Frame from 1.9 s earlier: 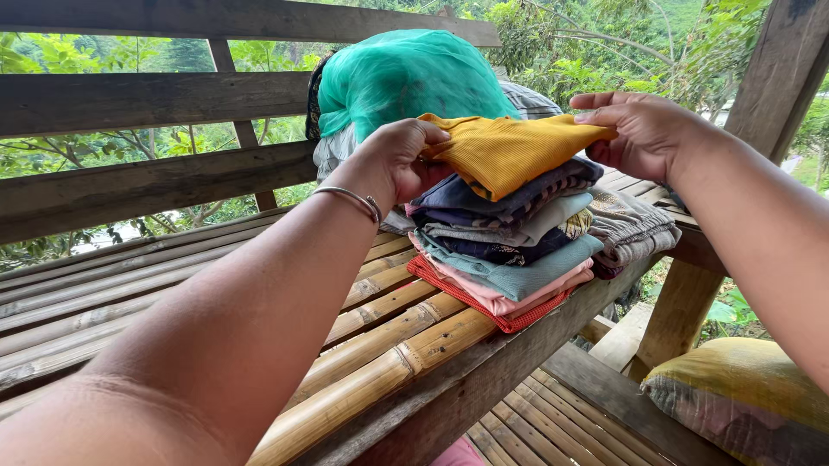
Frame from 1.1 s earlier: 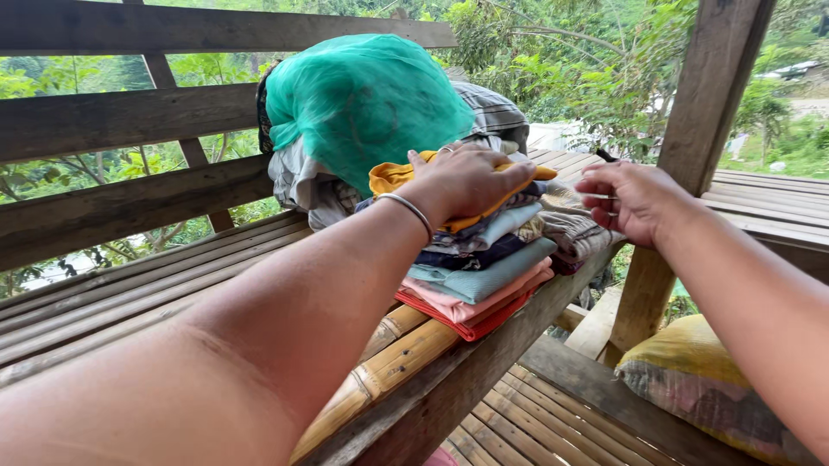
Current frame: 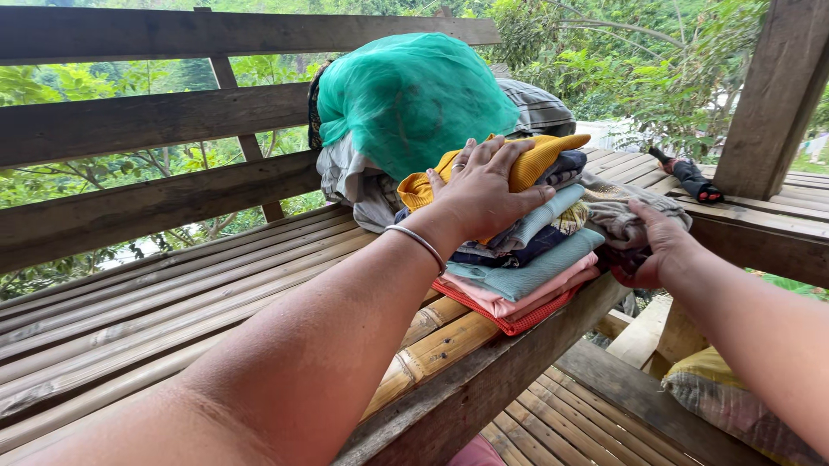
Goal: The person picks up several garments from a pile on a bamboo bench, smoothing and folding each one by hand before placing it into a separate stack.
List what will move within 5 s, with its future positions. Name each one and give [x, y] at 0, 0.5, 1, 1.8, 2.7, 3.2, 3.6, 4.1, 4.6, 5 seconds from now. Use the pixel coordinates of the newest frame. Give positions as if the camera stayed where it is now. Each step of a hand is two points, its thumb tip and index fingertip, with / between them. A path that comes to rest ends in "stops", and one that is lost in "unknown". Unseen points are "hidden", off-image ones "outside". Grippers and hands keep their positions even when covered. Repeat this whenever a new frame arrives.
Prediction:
mustard yellow ribbed garment: [521, 162] [521, 162] [521, 162] [521, 162] [521, 162] [521, 162] [521, 162] [521, 162] [513, 176] [546, 160]
stack of folded navy, teal, pink and red clothes: [518, 265] [518, 265] [518, 265] [518, 265] [518, 265] [518, 265] [518, 265] [518, 265] [528, 254] [552, 237]
bundle of folded beige and maroon garments: [627, 217] [621, 205] [636, 209] [746, 239] [740, 316] [399, 259] [301, 325] [271, 306] stops
left hand: [553, 196]/[528, 140] [548, 203]/[525, 143] [549, 203]/[527, 143] [551, 196]/[514, 125] [522, 212]/[520, 238] [313, 130]/[318, 154] [321, 231]/[316, 207] [410, 241]/[378, 206] [508, 201]/[478, 176] [544, 185]/[512, 159]
right hand: [630, 198]/[614, 227] [623, 180]/[605, 200] [635, 201]/[609, 207] [777, 184]/[734, 189] [809, 222]/[746, 233] [487, 168]/[461, 193] [317, 302]/[295, 296] [425, 328]/[406, 321] [483, 322]/[481, 290] [508, 308]/[511, 274]

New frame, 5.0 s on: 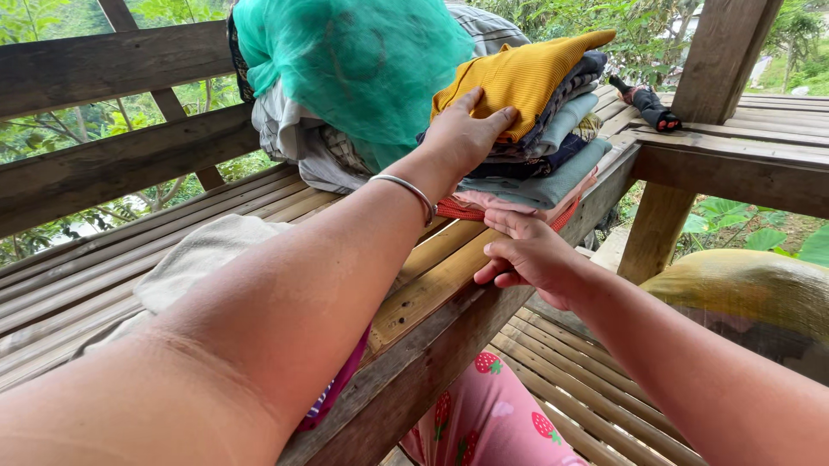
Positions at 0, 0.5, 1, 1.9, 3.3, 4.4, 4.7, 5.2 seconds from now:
mustard yellow ribbed garment: [521, 80] [525, 83] [514, 88] [532, 86] [554, 75] [540, 81] stops
stack of folded navy, teal, pink and red clothes: [531, 166] [528, 167] [534, 174] [546, 171] [505, 156] [545, 156] stops
left hand: [519, 110]/[481, 86] [520, 115]/[478, 86] [498, 112]/[436, 156] [519, 115]/[458, 149] [610, 166]/[574, 87] [506, 240]/[471, 210] [497, 236]/[467, 218] [496, 232]/[468, 215]
right hand: [489, 247]/[488, 213] [519, 208]/[516, 191] [552, 242]/[566, 189] [567, 237]/[575, 186] [561, 238]/[562, 202] [522, 258]/[536, 223] [516, 267]/[531, 223] [517, 266]/[516, 220]

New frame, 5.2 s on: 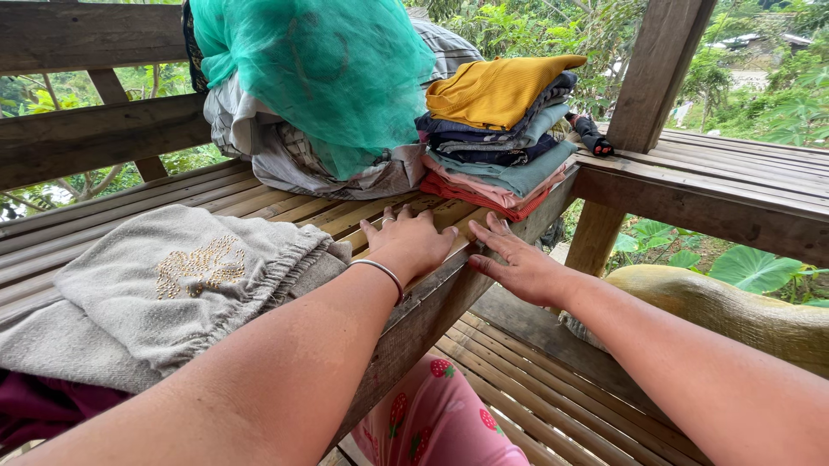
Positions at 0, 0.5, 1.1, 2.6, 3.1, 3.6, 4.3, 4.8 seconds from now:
bundle of folded beige and maroon garments: [181, 285] [181, 285] [181, 285] [290, 266] [348, 253] [375, 235] [401, 221] [409, 218]
left hand: [454, 231]/[427, 215] [449, 242]/[426, 219] [449, 266]/[434, 267] [250, 275]/[198, 246] [336, 252]/[290, 223] [376, 237]/[332, 210] [410, 218]/[365, 196] [421, 211]/[376, 187]
right hand: [472, 264]/[473, 222] [477, 251]/[470, 220] [465, 247]/[467, 221] [410, 276]/[405, 255] [454, 246]/[453, 235] [462, 248]/[469, 203] [479, 261]/[489, 200] [473, 259]/[489, 193]

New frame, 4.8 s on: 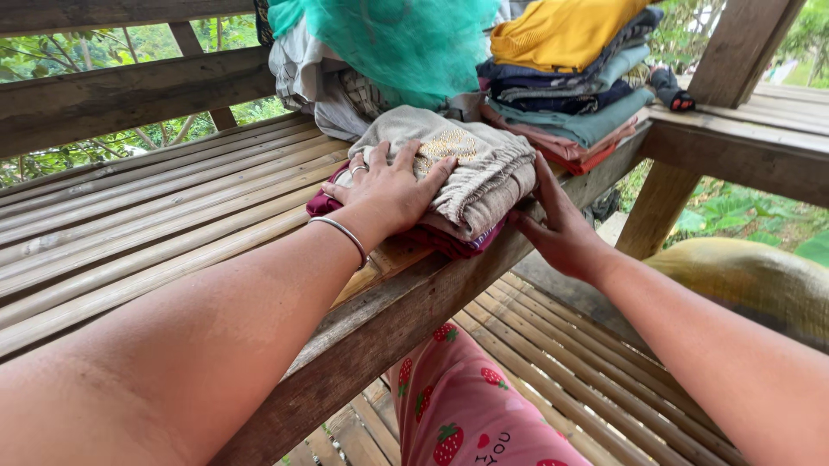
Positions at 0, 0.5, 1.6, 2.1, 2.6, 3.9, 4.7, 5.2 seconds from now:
bundle of folded beige and maroon garments: [447, 171] [443, 166] [458, 149] [459, 150] [465, 151] [461, 140] [466, 143] [469, 145]
left hand: [455, 160]/[412, 135] [424, 151]/[399, 133] [397, 166]/[379, 153] [395, 162]/[372, 144] [391, 159]/[367, 144] [382, 165]/[358, 149] [386, 179]/[360, 153] [391, 177]/[365, 150]
right hand: [508, 215]/[533, 144] [534, 163]/[526, 119] [413, 238]/[405, 183] [419, 235]/[412, 181] [422, 228]/[415, 182] [417, 211]/[410, 168] [419, 220]/[411, 172] [407, 220]/[397, 167]

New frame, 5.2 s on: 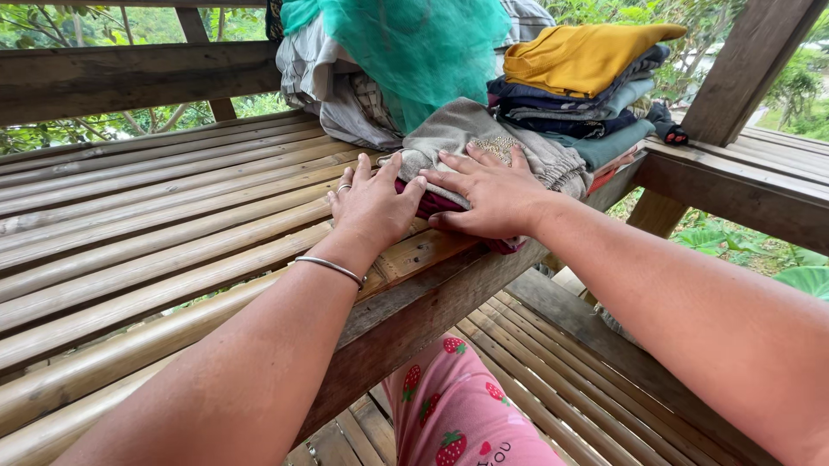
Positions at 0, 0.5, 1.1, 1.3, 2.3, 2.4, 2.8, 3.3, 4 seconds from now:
bundle of folded beige and maroon garments: [490, 158] [494, 151] [496, 155] [497, 154] [489, 157] [487, 157] [472, 158] [444, 164] [454, 176]
left hand: [421, 182]/[395, 154] [430, 182]/[396, 153] [399, 198]/[373, 179] [399, 201]/[379, 184] [419, 209]/[409, 156] [420, 207]/[406, 154] [420, 204]/[404, 153] [403, 194]/[385, 150] [415, 233]/[372, 195]
right hand: [435, 224]/[426, 173] [431, 220]/[427, 169] [431, 219]/[426, 170] [431, 219]/[426, 169] [433, 214]/[430, 167] [432, 214]/[428, 167] [428, 208]/[425, 166] [430, 217]/[423, 168] [434, 219]/[432, 173]

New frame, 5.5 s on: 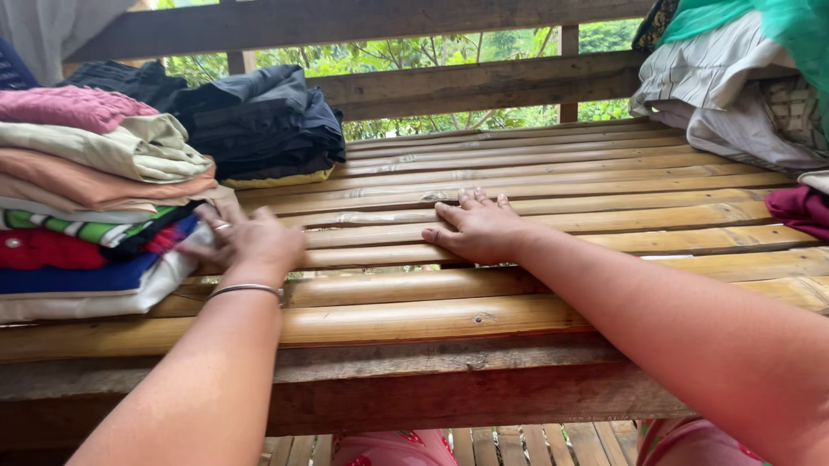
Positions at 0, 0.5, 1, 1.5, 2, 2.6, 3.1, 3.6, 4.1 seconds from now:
pile of folded green, red, blue and white clothes: [91, 259] [91, 259] [153, 241] [199, 219] [215, 221] stops
bundle of pink, cream and peach garments: [97, 149] [97, 149] [155, 136] [205, 123] [175, 127] [202, 122] [249, 127] [570, 171] [556, 185]
left hand: [297, 229]/[262, 212] [239, 241]/[214, 238] [292, 213]/[287, 222] [379, 208]/[383, 209] [317, 160]/[265, 112] [286, 131]/[295, 149] [365, 171]/[375, 169] [635, 240]/[622, 263] [442, 199]/[396, 154]
right hand: [426, 234]/[438, 206] [450, 254]/[453, 235] [455, 256]/[455, 235] [460, 245]/[462, 228] [457, 247]/[460, 237] [456, 251]/[461, 235] [491, 206]/[497, 180] [618, 169]/[646, 154] [579, 220]/[590, 168]

